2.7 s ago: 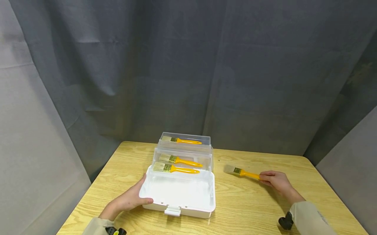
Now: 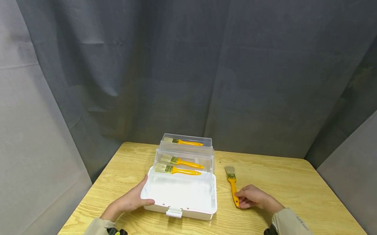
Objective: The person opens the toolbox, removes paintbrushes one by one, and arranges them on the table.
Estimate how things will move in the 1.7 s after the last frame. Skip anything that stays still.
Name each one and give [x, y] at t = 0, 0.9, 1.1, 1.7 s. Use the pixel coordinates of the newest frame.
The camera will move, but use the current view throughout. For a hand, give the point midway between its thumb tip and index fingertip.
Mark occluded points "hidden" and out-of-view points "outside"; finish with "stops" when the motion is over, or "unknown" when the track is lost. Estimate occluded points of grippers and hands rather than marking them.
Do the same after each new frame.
right hand: [240, 194] [233, 163] [228, 155] unknown

